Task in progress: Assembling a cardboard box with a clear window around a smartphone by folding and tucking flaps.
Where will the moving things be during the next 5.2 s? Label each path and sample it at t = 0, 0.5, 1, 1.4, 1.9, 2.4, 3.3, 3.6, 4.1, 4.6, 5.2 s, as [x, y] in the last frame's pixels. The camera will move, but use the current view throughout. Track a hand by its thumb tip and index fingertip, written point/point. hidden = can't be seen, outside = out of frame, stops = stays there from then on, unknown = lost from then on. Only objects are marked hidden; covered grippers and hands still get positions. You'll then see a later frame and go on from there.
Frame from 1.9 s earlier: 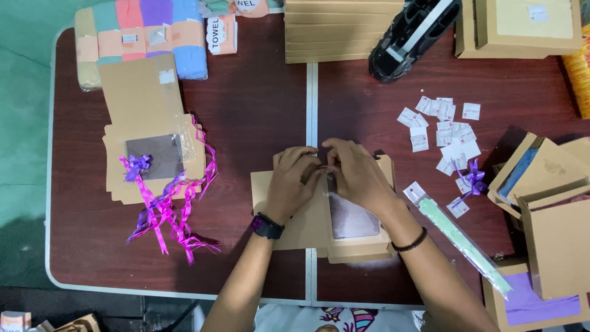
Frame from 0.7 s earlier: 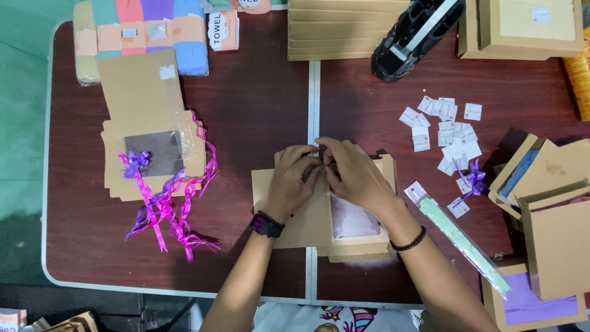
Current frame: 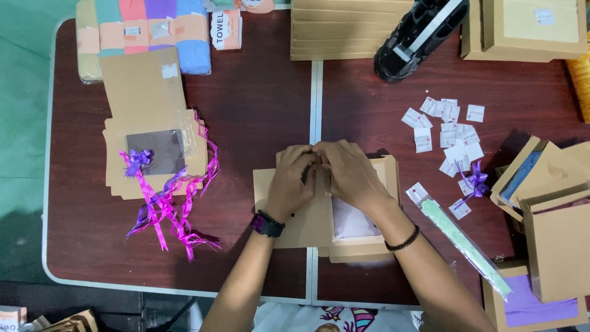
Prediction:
brown cardboard box with clear window: [327, 209] [326, 209] [322, 207] [320, 206] [325, 213] [329, 214] [336, 209] stops
left hand: [312, 165]/[318, 165] [324, 167]/[324, 163] [326, 164]/[327, 164] [314, 164]/[317, 153] [317, 163]/[315, 167] [320, 176]/[320, 174] [330, 172]/[332, 170] [329, 176]/[331, 174] [332, 175]/[332, 176] [332, 176]/[333, 177] [335, 178]/[332, 175]
right hand: [326, 164]/[314, 148] [335, 168]/[334, 154] [349, 167]/[347, 164] [342, 162]/[343, 160] [340, 170]/[342, 166] [350, 168]/[347, 165] [340, 173]/[335, 165] [344, 186]/[333, 169] [346, 182]/[342, 163] stops

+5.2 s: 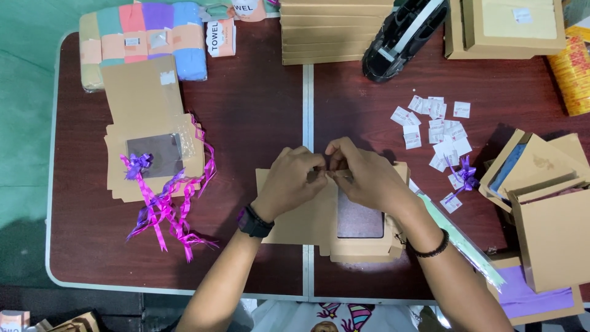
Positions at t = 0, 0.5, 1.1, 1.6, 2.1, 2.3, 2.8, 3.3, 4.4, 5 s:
brown cardboard box with clear window: [331, 207] [329, 207] [328, 208] [326, 207] [327, 206] [327, 206] [327, 206] [328, 204] [339, 150] [337, 159]
left hand: [327, 174]/[325, 172] [327, 171]/[326, 174] [324, 171]/[323, 171] [318, 169]/[316, 172] [318, 167]/[318, 169] [319, 169]/[319, 170] [324, 169]/[323, 170] [329, 167]/[326, 169] [279, 149]/[294, 151] [292, 159]/[294, 160]
right hand: [339, 177]/[331, 156] [344, 178]/[331, 158] [344, 180]/[330, 157] [342, 177]/[331, 157] [345, 178]/[332, 158] [344, 179]/[333, 159] [343, 176]/[331, 158] [346, 177]/[333, 157] [383, 154]/[375, 152] [378, 157]/[374, 162]

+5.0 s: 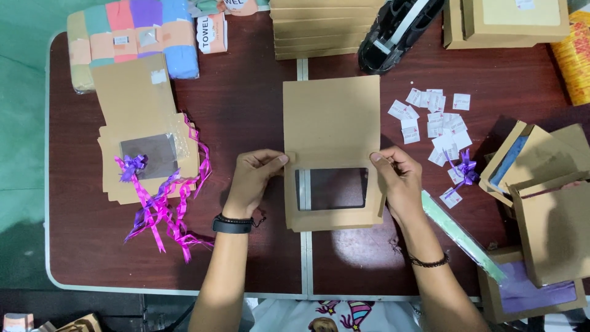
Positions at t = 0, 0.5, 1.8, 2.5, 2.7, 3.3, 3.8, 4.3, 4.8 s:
brown cardboard box with clear window: [333, 157] [331, 157] [339, 152] [339, 151] [338, 152] [339, 152] [345, 141] [339, 141] [338, 143]
left hand: [287, 158]/[289, 159] [286, 156]/[289, 159] [299, 165]/[306, 155] [293, 163]/[302, 151] [294, 163]/[302, 152] [298, 157]/[295, 129] [300, 140]/[299, 134] [295, 139]/[295, 135] [292, 139]/[295, 138]
right hand: [375, 154]/[371, 158] [376, 153]/[370, 156] [376, 149]/[380, 140] [378, 145]/[373, 136] [384, 146]/[375, 136] [380, 147]/[381, 136] [385, 142]/[389, 131] [382, 140]/[381, 140] [383, 141]/[381, 140]

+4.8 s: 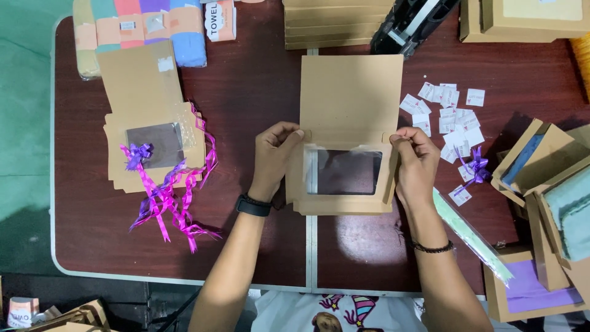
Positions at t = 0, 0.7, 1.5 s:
brown cardboard box with clear window: [348, 137] [344, 140] [346, 181]
left hand: [301, 132]/[304, 131] [318, 138]/[301, 131] [300, 138]/[305, 148]
right hand: [394, 137]/[392, 136] [371, 141]/[392, 130] [390, 147]/[380, 145]

